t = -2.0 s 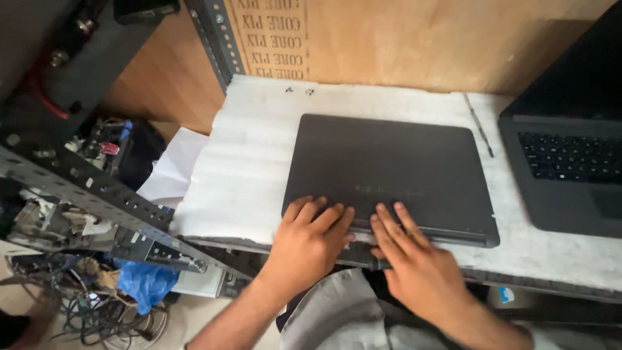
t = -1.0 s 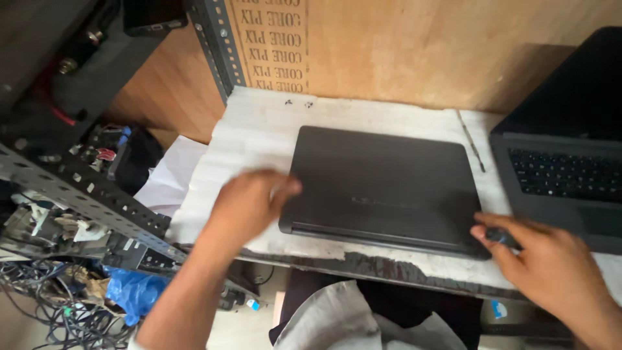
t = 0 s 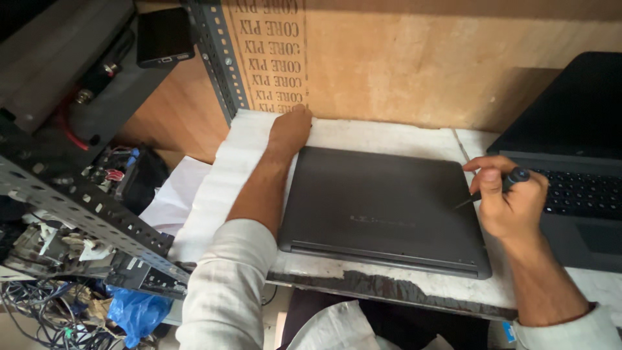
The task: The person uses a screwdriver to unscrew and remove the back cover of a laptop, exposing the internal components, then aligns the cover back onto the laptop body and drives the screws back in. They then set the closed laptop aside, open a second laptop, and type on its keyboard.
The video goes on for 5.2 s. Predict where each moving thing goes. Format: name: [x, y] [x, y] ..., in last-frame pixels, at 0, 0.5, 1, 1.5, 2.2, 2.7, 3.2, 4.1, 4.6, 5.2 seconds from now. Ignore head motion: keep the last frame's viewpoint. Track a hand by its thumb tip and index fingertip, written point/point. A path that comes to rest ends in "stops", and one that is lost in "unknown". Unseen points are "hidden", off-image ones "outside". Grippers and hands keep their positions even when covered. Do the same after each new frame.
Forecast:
dark precision screwdriver with blue ring: [496, 188] [486, 175] [467, 167] [465, 170] [457, 174] [457, 173] [470, 178] [526, 247] [523, 247] [513, 259]
tiny screw: hidden hidden hidden hidden [394, 174] [393, 176] [400, 195] [476, 269] [476, 268] hidden
left hand: [308, 122]/[307, 120] [258, 104]/[253, 112] [294, 117]/[300, 124] [384, 170]/[382, 171] [386, 177]/[384, 177] [387, 180]/[383, 178] [384, 206]/[392, 167] [376, 187]/[374, 186] [374, 189]/[372, 187] [370, 190]/[369, 190]
right hand: [484, 164]/[470, 169] [472, 160]/[520, 144] [460, 169]/[494, 145] [458, 174]/[494, 162] [451, 178]/[483, 160] [452, 177]/[484, 158] [462, 178]/[508, 146] [516, 258]/[534, 208] [509, 259]/[524, 212] [504, 271]/[520, 234]

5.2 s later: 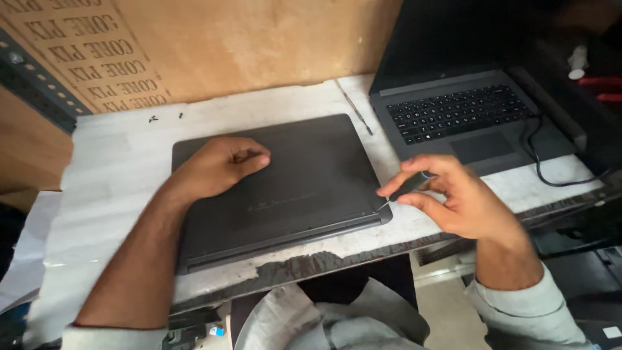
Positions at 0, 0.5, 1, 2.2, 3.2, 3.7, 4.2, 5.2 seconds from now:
dark precision screwdriver with blue ring: [406, 188] [404, 191] [399, 187] [305, 114] [280, 103] [210, 117] [172, 200] [172, 220]
tiny screw: hidden hidden hidden hidden [253, 126] [189, 183] [172, 256] hidden
left hand: [265, 162]/[266, 161] [265, 162]/[265, 160] [232, 152]/[245, 150] [255, 137]/[265, 131] [256, 145]/[253, 137] [183, 171]/[165, 131] [178, 261]/[169, 229] [180, 262]/[172, 232]
right hand: [403, 200]/[405, 162] [390, 205]/[400, 169] [396, 198]/[399, 164] [294, 124]/[317, 74] [267, 117]/[285, 70] [200, 138]/[195, 60] [171, 225]/[144, 157] [175, 244]/[146, 192]

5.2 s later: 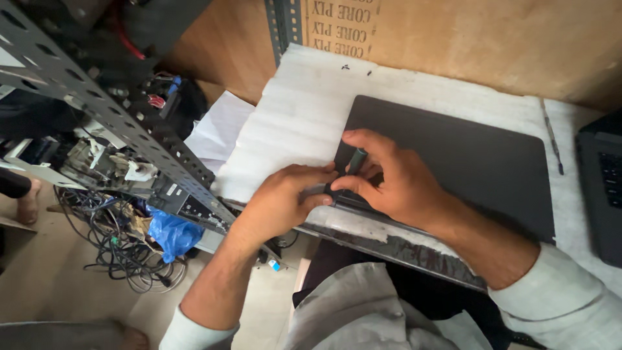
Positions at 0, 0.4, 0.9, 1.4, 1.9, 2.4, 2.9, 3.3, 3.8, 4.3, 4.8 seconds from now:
dark precision screwdriver with blue ring: [354, 166] [359, 160] [353, 157] [356, 161] [352, 166] [363, 168] [567, 108] [568, 105] [563, 106] [561, 108] [568, 106]
left hand: [330, 203]/[335, 176] [350, 181]/[350, 138] [349, 177]/[347, 127] [353, 192]/[351, 137] [336, 194]/[341, 156] [334, 199]/[341, 166] [366, 87]/[371, 84] [373, 59]/[373, 63] [360, 67]/[359, 67] [385, 56]/[389, 60] [392, 34]/[392, 46]
right hand: [341, 187]/[353, 134] [345, 181]/[356, 129] [347, 172]/[347, 127] [341, 174]/[345, 130] [347, 175]/[342, 137] [347, 176]/[365, 137] [548, 103]/outside [548, 104]/[617, 71] [542, 105]/[606, 70] [538, 107]/[603, 70] [545, 104]/[616, 68]

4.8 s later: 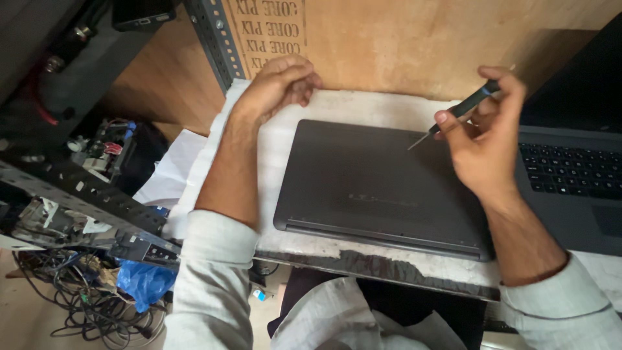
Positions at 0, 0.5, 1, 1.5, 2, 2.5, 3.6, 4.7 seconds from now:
dark precision screwdriver with blue ring: [457, 112] [480, 104] [473, 106] [474, 108] [469, 93] [433, 95] [431, 97] [433, 90]
tiny screw: hidden [410, 120] [401, 120] [407, 128] [403, 126] [405, 134] stops
left hand: [308, 65]/[310, 75] [387, 112]/[384, 120] [395, 125]/[394, 124] [402, 133]/[399, 131] [399, 134]/[396, 130] [383, 152]/[384, 132] [384, 152]/[384, 132] [428, 110]/[443, 82]
right hand: [440, 112]/[483, 77] [470, 105]/[534, 78] [466, 107]/[533, 80] [459, 104]/[525, 81] [442, 105]/[515, 57] [418, 108]/[443, 54] [421, 110]/[444, 59] [429, 95]/[441, 47]

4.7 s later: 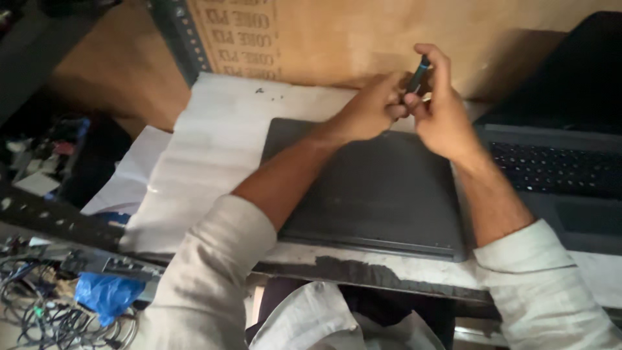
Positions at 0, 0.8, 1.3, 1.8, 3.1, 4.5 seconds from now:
dark precision screwdriver with blue ring: [411, 88] [406, 92] [410, 95] [403, 93] [452, 88] [595, 66]
tiny screw: hidden hidden hidden hidden [380, 97] [491, 91]
left hand: [405, 109]/[420, 80] [400, 110]/[406, 67] [312, 64]/[318, 54] [272, 83]/[274, 86] [370, 95]/[377, 102] [438, 156]/[393, 116]
right hand: [406, 94]/[418, 44] [400, 97]/[414, 46] [395, 97]/[419, 57] [390, 107]/[409, 54] [427, 84]/[502, 68] [574, 64]/outside

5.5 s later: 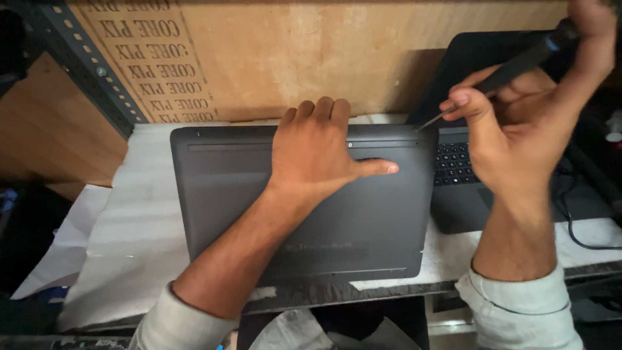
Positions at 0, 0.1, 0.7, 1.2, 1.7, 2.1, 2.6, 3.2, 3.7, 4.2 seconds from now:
closed dark grey laptop: [306, 204] [306, 204] [306, 203] [305, 203] [306, 204] [306, 206] [309, 203] [315, 210] [315, 213] [309, 218]
dark precision screwdriver with blue ring: [501, 77] [497, 76] [469, 78] [468, 74] [459, 74] [453, 63] [426, 66] [392, 93] [393, 96] [524, 176]
left hand: [391, 174]/[336, 126] [391, 173]/[336, 125] [393, 171]/[335, 126] [390, 170]/[335, 123] [388, 168]/[335, 120] [385, 168]/[332, 121] [378, 161]/[327, 120] [366, 167]/[326, 150] [367, 171]/[326, 146] [349, 173]/[325, 160]
right hand: [467, 99]/[567, 46] [462, 97]/[558, 46] [436, 101]/[513, 29] [438, 102]/[505, 28] [427, 93]/[495, 9] [417, 90]/[487, 4] [404, 87]/[439, 24] [380, 106]/[399, 53] [374, 113]/[400, 59] [510, 180]/[487, 134]

